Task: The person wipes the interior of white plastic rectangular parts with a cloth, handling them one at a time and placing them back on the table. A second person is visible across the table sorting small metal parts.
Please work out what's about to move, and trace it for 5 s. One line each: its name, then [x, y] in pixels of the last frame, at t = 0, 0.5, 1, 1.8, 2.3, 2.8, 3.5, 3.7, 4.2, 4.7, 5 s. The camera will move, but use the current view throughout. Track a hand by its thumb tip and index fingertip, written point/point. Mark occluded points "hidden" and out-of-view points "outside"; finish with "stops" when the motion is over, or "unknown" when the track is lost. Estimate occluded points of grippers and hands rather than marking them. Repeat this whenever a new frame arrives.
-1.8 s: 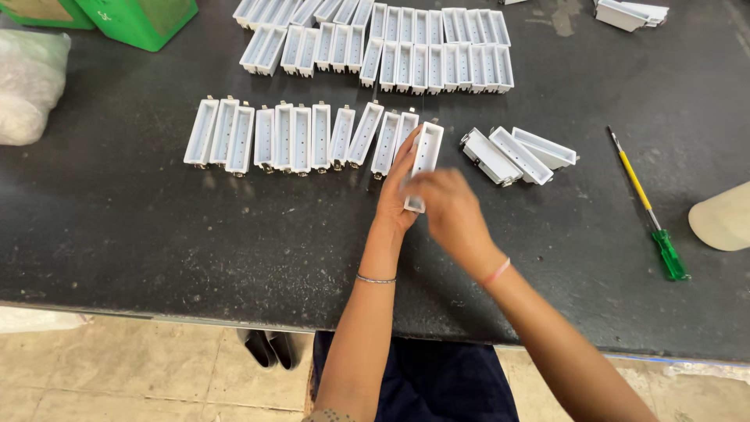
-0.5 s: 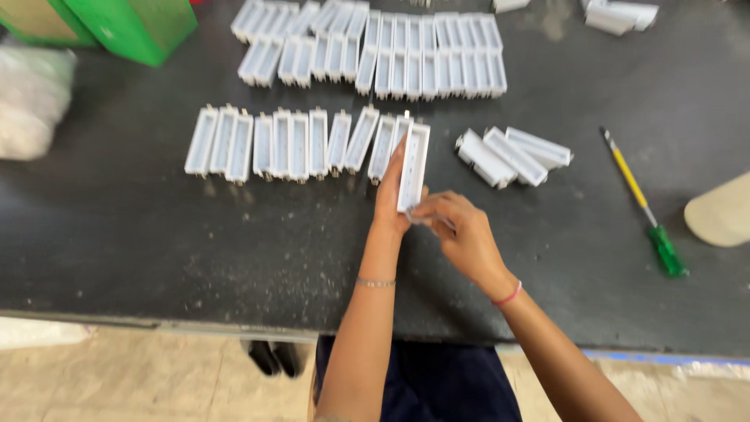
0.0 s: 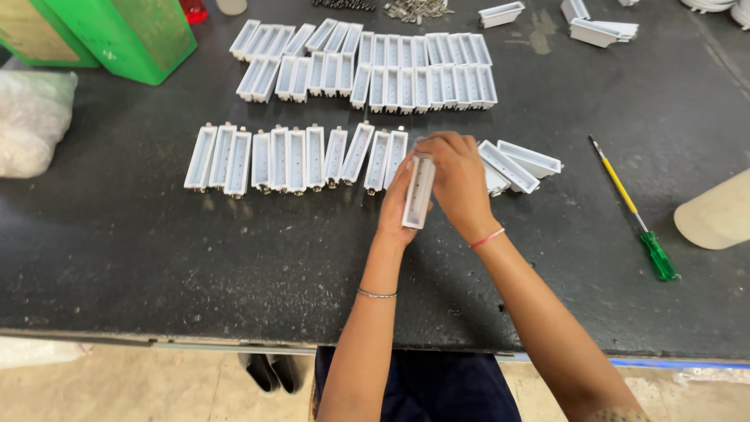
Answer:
white rectangular plastic housing: [418, 191] [423, 196] [423, 193] [417, 183] [409, 184] [397, 178] [398, 183] [397, 184] [428, 191] [421, 188] [418, 189]
small grey cloth: [420, 145] [415, 172] [420, 151] [412, 229] [411, 203] [438, 256] [448, 258] [447, 258] [475, 177] [428, 197] [411, 256]
left hand: [407, 166]/[418, 151] [414, 173]/[428, 150] [409, 174]/[422, 154] [405, 161]/[419, 144] [394, 174]/[403, 162] [382, 165]/[398, 158] [378, 165]/[407, 169] [377, 164]/[409, 168] [414, 168]/[440, 167] [408, 171]/[427, 166] [405, 167]/[426, 159]
right hand: [430, 164]/[420, 146] [426, 188]/[410, 178] [428, 165]/[420, 154] [436, 238]/[414, 228] [433, 212]/[413, 206] [443, 263]/[436, 254] [444, 257]/[442, 249] [444, 258]/[442, 248] [477, 177]/[480, 164] [441, 211]/[425, 197] [436, 266]/[413, 256]

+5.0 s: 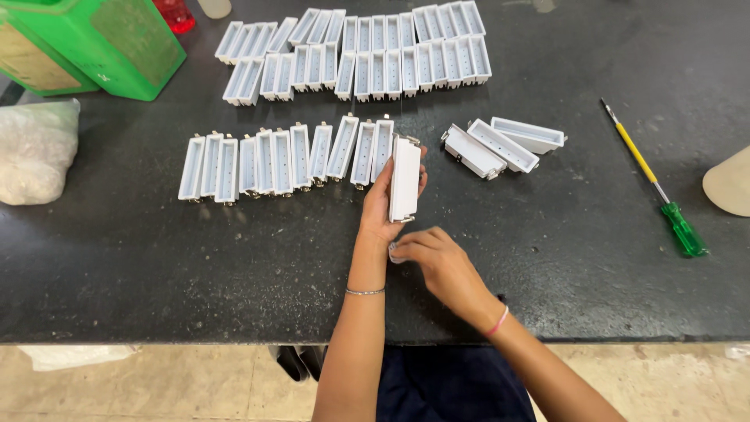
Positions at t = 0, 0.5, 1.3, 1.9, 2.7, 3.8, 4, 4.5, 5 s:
white rectangular plastic housing: [405, 179] [406, 181] [401, 177] [413, 178] [402, 174] [415, 170] [420, 178] [420, 174] [416, 170]
small grey cloth: [396, 252] [421, 150] [454, 239] [458, 240] [458, 239] [403, 191] [409, 172] [405, 178] [413, 184]
right hand: [423, 261]/[397, 252] [416, 151]/[413, 134] [450, 237]/[448, 225] [454, 236]/[455, 223] [455, 236]/[454, 223] [415, 201]/[399, 184] [421, 187]/[405, 171] [423, 190]/[405, 177] [412, 183]/[408, 168]

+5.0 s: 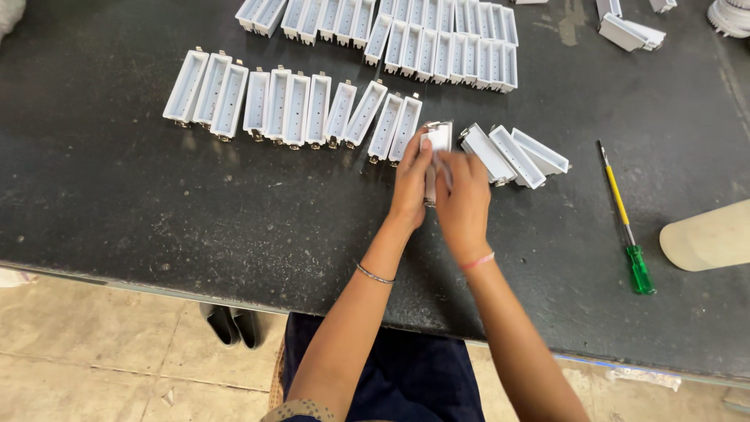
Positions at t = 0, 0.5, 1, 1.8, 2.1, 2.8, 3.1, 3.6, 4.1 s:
white rectangular plastic housing: [437, 158] [424, 155] [418, 154] [422, 164] [430, 177] [436, 169] [437, 167] [437, 182] [437, 171]
small grey cloth: [443, 171] [458, 240] [464, 242] [480, 224] [465, 154] [421, 197] [427, 192] [461, 147] [421, 219]
left hand: [425, 143]/[430, 129] [403, 132]/[417, 118] [398, 127]/[425, 118] [410, 132]/[446, 138] [431, 140]/[449, 135] [429, 139]/[437, 130] [432, 140]/[440, 129] [437, 146]/[443, 137] [432, 140]/[443, 132]
right hand: [442, 170]/[442, 154] [454, 240]/[454, 224] [460, 237]/[463, 225] [474, 220]/[479, 204] [460, 158]/[459, 141] [431, 200]/[424, 185] [431, 197]/[425, 181] [458, 152]/[453, 135] [435, 225]/[421, 216]

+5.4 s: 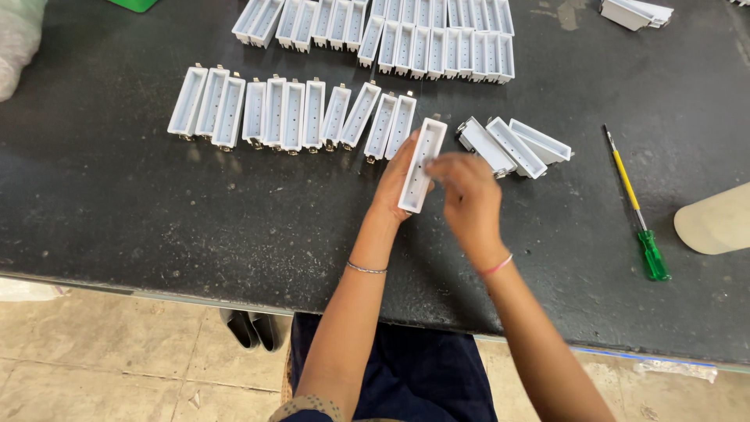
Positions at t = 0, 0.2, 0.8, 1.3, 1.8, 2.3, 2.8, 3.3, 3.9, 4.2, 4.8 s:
white rectangular plastic housing: [421, 165] [419, 163] [413, 167] [414, 165] [420, 168] [425, 171] [449, 180] [437, 174] [447, 138] [441, 126] [426, 121]
small grey cloth: [430, 168] [413, 212] [467, 234] [472, 239] [473, 239] [473, 235] [480, 230] stops
left hand: [414, 131]/[433, 130] [407, 133]/[426, 134] [410, 141]/[432, 131] [404, 144]/[423, 153] [408, 144]/[423, 156] [422, 148]/[429, 159] [443, 173]/[457, 157] [436, 161]/[448, 152] [445, 157]/[435, 131] [438, 147]/[442, 117] [484, 134]/[496, 118]
right hand: [452, 179]/[432, 168] [435, 222]/[415, 213] [463, 236]/[462, 224] [468, 238]/[470, 226] [468, 237]/[470, 225] [471, 231]/[473, 219] [482, 225]/[487, 211] [484, 224]/[488, 210] [481, 225]/[483, 213] stops

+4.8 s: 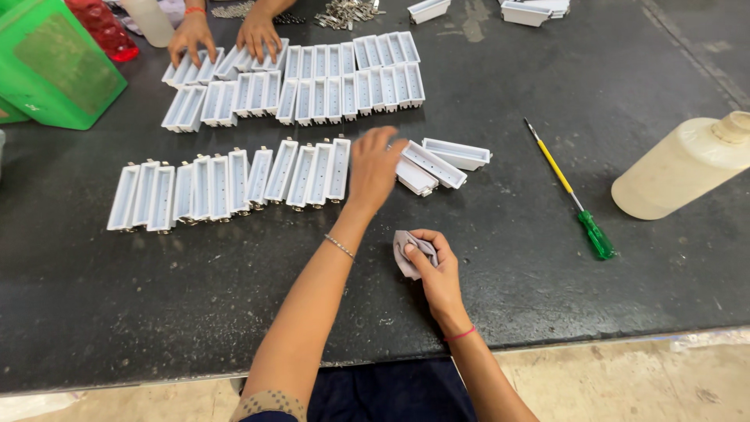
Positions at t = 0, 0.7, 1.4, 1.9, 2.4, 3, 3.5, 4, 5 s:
white rectangular plastic housing: [432, 164] [436, 160] [379, 169] [359, 168] [367, 175] [311, 161] [322, 167] [325, 181] [356, 195]
small grey cloth: [410, 252] [434, 244] [407, 165] [393, 164] [392, 157] [318, 214] [380, 167] stops
left hand: [397, 160]/[402, 144] [441, 164]/[440, 156] [369, 187]/[368, 175] [319, 164]/[341, 171] [346, 172]/[367, 158] [289, 164]/[310, 144] [301, 168]/[310, 147] [313, 168]/[333, 152] [338, 168]/[355, 163]
right hand: [409, 246]/[410, 237] [438, 239]/[441, 229] [415, 157]/[414, 148] [395, 159]/[399, 149] [389, 155]/[391, 137] [333, 219]/[311, 207] [377, 166]/[375, 150] [378, 166]/[379, 151] [381, 160]/[385, 145]

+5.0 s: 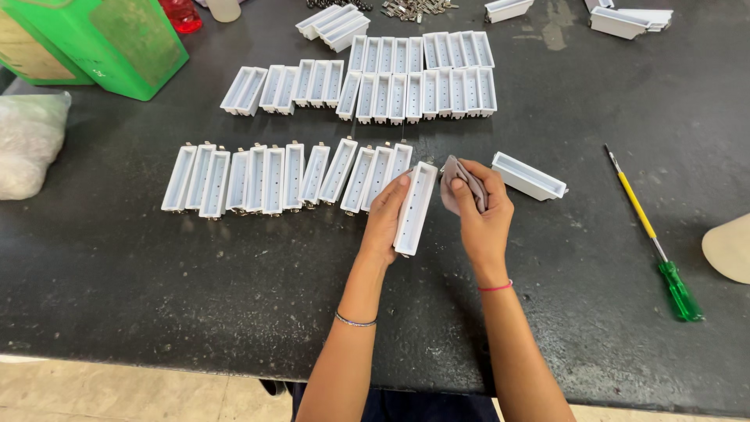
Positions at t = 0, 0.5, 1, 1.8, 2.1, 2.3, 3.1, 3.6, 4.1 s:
white rectangular plastic housing: [415, 209] [426, 215] [414, 212] [398, 195] [401, 201] [398, 200] [397, 193] [406, 196] [399, 195]
small grey cloth: [459, 185] [448, 188] [411, 185] [388, 248] [405, 179] [402, 179] [370, 247] [394, 254] [388, 251]
left hand: [403, 179]/[418, 174] [424, 188]/[431, 172] [407, 182]/[420, 162] [380, 170]/[397, 153] [385, 172]/[404, 154] [381, 172]/[401, 154] [378, 170]/[394, 153] [388, 172]/[402, 156] [380, 171]/[395, 153]
right hand: [456, 180]/[462, 164] [447, 192]/[444, 175] [431, 204]/[412, 186] [409, 258]/[388, 244] [427, 191]/[399, 179] [423, 191]/[396, 178] [398, 258]/[372, 247] [417, 260]/[392, 249] [403, 257]/[382, 244]

